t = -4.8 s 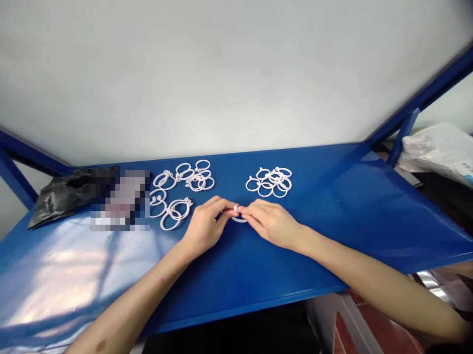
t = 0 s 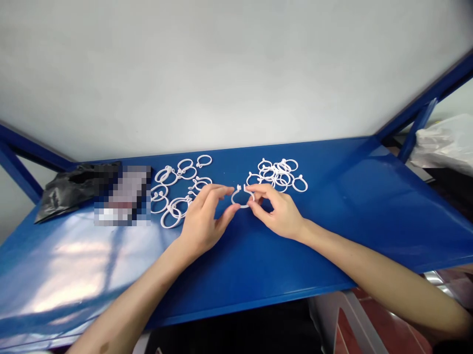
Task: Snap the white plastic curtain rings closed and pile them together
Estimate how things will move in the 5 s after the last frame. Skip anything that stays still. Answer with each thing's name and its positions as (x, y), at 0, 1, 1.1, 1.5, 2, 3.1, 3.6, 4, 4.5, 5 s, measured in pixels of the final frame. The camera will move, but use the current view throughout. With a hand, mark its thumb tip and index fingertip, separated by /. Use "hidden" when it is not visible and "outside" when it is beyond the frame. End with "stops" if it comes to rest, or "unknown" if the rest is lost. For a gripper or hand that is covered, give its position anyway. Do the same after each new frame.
white plastic curtain ring: (242, 198) (291, 166) (297, 166) (295, 166) (292, 165) (292, 165) (292, 165) hidden hidden hidden
white plastic curtain ring: (204, 184) (204, 184) (204, 184) (209, 185) (245, 205) (243, 209) (258, 194) (285, 163) (275, 159) (275, 159)
white plastic curtain ring: hidden hidden hidden hidden (208, 189) (208, 189) (208, 189) (207, 189) (216, 187) (242, 195)
left hand: (234, 202)/(233, 192) (224, 192)/(216, 182) (215, 190)/(207, 183) (211, 191)/(209, 195) (239, 214)/(243, 217) (234, 202)/(238, 207) (231, 197)/(230, 191) (211, 193)/(207, 189) (215, 192)/(214, 194) (239, 208)/(241, 208)
right hand: (251, 202)/(245, 190) (294, 165)/(292, 160) (303, 164)/(302, 162) (303, 164)/(301, 163) (248, 204)/(245, 197) (248, 209)/(243, 210) (260, 186)/(256, 186) (288, 159)/(289, 156) (285, 160)/(284, 164) (251, 198)/(249, 191)

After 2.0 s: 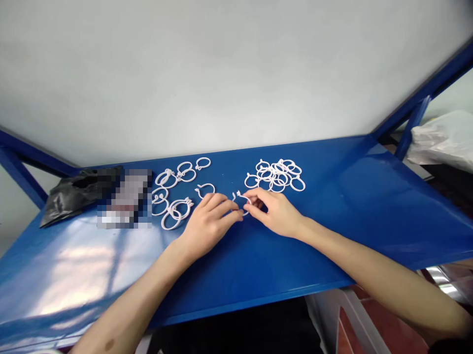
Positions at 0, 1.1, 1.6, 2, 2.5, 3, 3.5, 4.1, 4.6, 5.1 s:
white plastic curtain ring: (242, 205) (240, 208) (255, 193) (281, 163) (271, 159) (271, 159) (271, 159) (271, 159) hidden hidden
white plastic curtain ring: (206, 191) (206, 191) (206, 191) (206, 190) (214, 188) (239, 195) (238, 202) (239, 209) (287, 162) hidden
left hand: (237, 214)/(242, 217) (232, 202)/(236, 207) (229, 197)/(228, 192) (210, 194)/(206, 191) (214, 194)/(213, 196) (237, 208)/(240, 208) (228, 197)/(231, 199) (229, 203)/(235, 207) (204, 185)/(200, 171) (207, 167)/(205, 169)
right hand: (246, 204)/(243, 198) (246, 208)/(241, 210) (257, 186)/(254, 186) (285, 159)/(286, 156) (282, 160)/(281, 165) (249, 198)/(247, 192) (247, 205)/(240, 195) (246, 210)/(234, 208) (284, 157)/(283, 155) (283, 158)/(282, 163)

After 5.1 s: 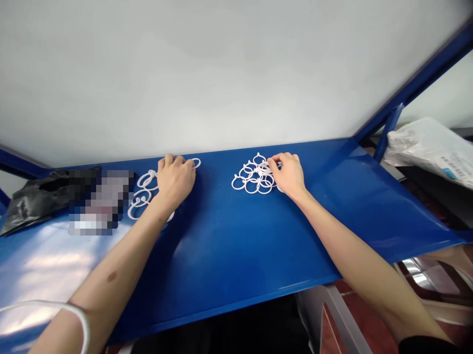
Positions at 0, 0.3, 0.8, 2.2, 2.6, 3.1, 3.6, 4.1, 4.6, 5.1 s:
white plastic curtain ring: (194, 163) (224, 184) (220, 205) (257, 175) hidden hidden hidden hidden hidden hidden
white plastic curtain ring: (172, 177) (172, 177) (172, 177) (172, 177) (177, 185) (181, 193) (224, 205) (222, 209) (221, 215) (225, 208)
white plastic curtain ring: (169, 168) (169, 168) (169, 168) (169, 168) (174, 177) (189, 185) (178, 191) stops
left hand: (195, 168)/(193, 169) (212, 191)/(220, 191) (216, 207)/(223, 202) (189, 187)/(181, 174) (184, 191)/(184, 191) (193, 190)/(192, 193) (211, 210)/(227, 214) (216, 205)/(220, 206) (215, 210)/(221, 215) (224, 208)/(224, 210)
right hand: (271, 159)/(270, 164) (251, 175)/(248, 173) (234, 205)/(229, 199) (259, 180)/(254, 179) (285, 166)/(282, 167) (266, 170)/(265, 165) (236, 204)/(229, 196) (232, 211)/(225, 208) (233, 220)/(224, 220) (236, 205)/(231, 206)

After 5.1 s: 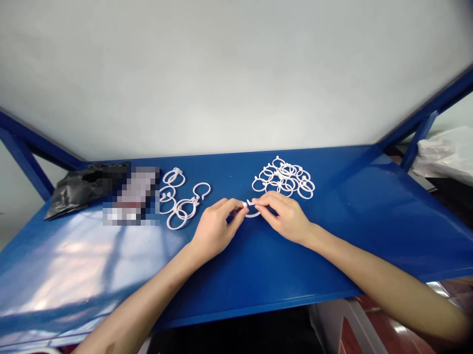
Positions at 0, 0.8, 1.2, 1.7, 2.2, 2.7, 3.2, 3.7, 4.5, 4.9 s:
white plastic curtain ring: (251, 209) (259, 192) (302, 172) hidden hidden hidden hidden hidden hidden hidden
white plastic curtain ring: (202, 190) (202, 190) (205, 190) (230, 190) (248, 210) (251, 204) (247, 213) (247, 215) (302, 170) hidden
left hand: (245, 209)/(245, 211) (242, 207)/(240, 200) (209, 195)/(207, 196) (226, 198)/(229, 198) (234, 212)/(244, 217) (239, 205)/(238, 204) (237, 208)/(245, 212) (238, 211)/(247, 216) (198, 200)/(200, 195) (196, 197)/(197, 194)
right hand: (257, 207)/(252, 207) (267, 195)/(257, 193) (305, 170)/(301, 168) (291, 169)/(290, 169) (254, 213)/(245, 198) (254, 207)/(246, 191) (254, 214)/(242, 211) (254, 218)/(240, 218) (302, 169)/(300, 168) (298, 167)/(298, 166)

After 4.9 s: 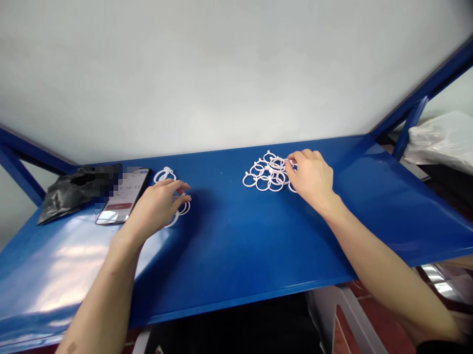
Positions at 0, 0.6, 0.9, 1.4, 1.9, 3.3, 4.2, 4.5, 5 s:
white plastic curtain ring: hidden (233, 206) (235, 205) (240, 207) (242, 207) (235, 214) (287, 192) stops
white plastic curtain ring: (171, 219) (221, 222) (225, 221) (225, 213) (228, 211) (206, 202) (206, 202) (206, 200) (238, 222)
white plastic curtain ring: (182, 206) (228, 213) (232, 213) (230, 207) (227, 206) (204, 201) (205, 202) (203, 200) (233, 209)
left hand: (188, 195)/(189, 192) (233, 206)/(229, 201) (234, 208)/(232, 201) (225, 203)/(228, 195) (223, 203)/(230, 197) (232, 208)/(235, 217) (204, 198)/(207, 196) (204, 190)/(206, 192) (226, 201)/(224, 207)
right hand: (289, 161)/(289, 160) (235, 217)/(235, 206) (239, 209)/(238, 208) (243, 202)/(238, 200) (243, 206)/(237, 204) (242, 220)/(237, 220) (285, 180)/(281, 187) (279, 175)/(277, 179) (239, 213)/(242, 208)

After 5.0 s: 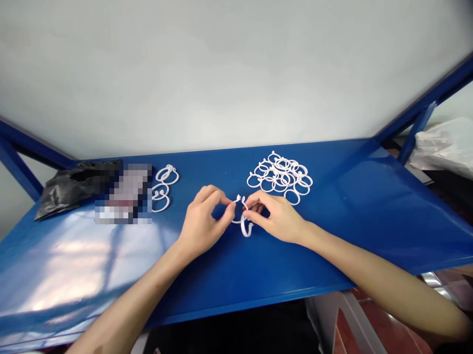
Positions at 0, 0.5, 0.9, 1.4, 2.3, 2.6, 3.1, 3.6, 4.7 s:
white plastic curtain ring: (246, 225) (241, 218) (241, 213) (245, 202) (241, 213) (266, 186) (294, 182) (292, 191) (292, 191)
white plastic curtain ring: (238, 210) (237, 208) (234, 207) (215, 192) (215, 193) (215, 193) (216, 200) (220, 201) (241, 214)
left hand: (231, 202)/(228, 208) (228, 201)/(222, 210) (225, 199)/(220, 210) (222, 193)/(221, 188) (242, 212)/(248, 211) (226, 195)/(227, 184) (214, 193)/(212, 194) (215, 194)/(212, 196) (233, 210)/(239, 216)
right hand: (243, 214)/(246, 210) (234, 253)/(247, 225) (249, 211)/(247, 213) (252, 202)/(246, 193) (249, 217)/(242, 219) (264, 185)/(258, 183) (296, 173)/(291, 179) (294, 174)/(288, 181) (249, 215)/(241, 217)

